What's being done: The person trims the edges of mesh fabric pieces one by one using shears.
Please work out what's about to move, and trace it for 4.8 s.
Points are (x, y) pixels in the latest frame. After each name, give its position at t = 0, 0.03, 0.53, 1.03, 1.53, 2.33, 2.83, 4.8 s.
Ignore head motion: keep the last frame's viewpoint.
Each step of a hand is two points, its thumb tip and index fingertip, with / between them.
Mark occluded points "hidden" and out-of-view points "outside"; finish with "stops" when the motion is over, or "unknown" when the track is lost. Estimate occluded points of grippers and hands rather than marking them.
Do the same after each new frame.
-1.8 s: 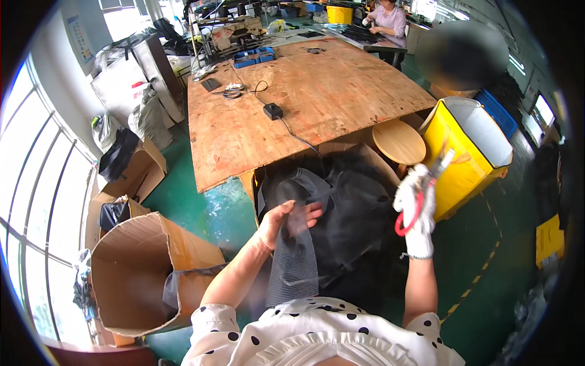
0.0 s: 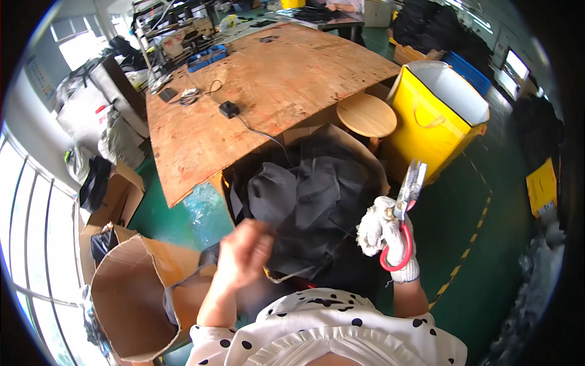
red-handled shears: (403, 212) (402, 212) (405, 232) (473, 234) (507, 224) (492, 229) (482, 218) (355, 197)
black mesh fabric piece: (292, 252) (295, 257) (318, 260) (314, 245) (308, 228) (338, 226) (334, 226) hidden
left hand: (269, 238)/(269, 230) (282, 251)/(282, 243) (324, 261)/(322, 255) (318, 241)/(315, 235) (313, 222)/(309, 219) (353, 216)/(356, 211) (326, 226)/(327, 226) (291, 234)/(293, 236)
right hand: (389, 224)/(381, 218) (388, 226)/(382, 220) (393, 224)/(384, 229) (489, 263)/(467, 193) (501, 211)/(490, 158) (495, 235)/(496, 197) (469, 218)/(476, 200) (358, 190)/(350, 189)

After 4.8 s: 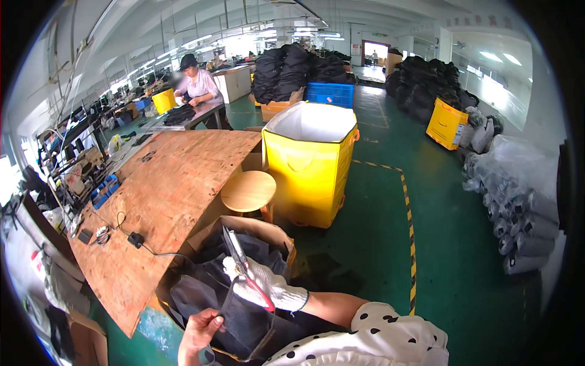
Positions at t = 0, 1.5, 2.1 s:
red-handled shears: (245, 270) (238, 243) (300, 266)
black mesh fabric piece: (239, 316) (212, 315) (205, 327)
left hand: (222, 318)/(225, 319) (191, 321)/(202, 325) (184, 313)/(194, 316)
right hand: (244, 264)/(238, 266) (228, 260)/(224, 248) (287, 259)/(282, 263)

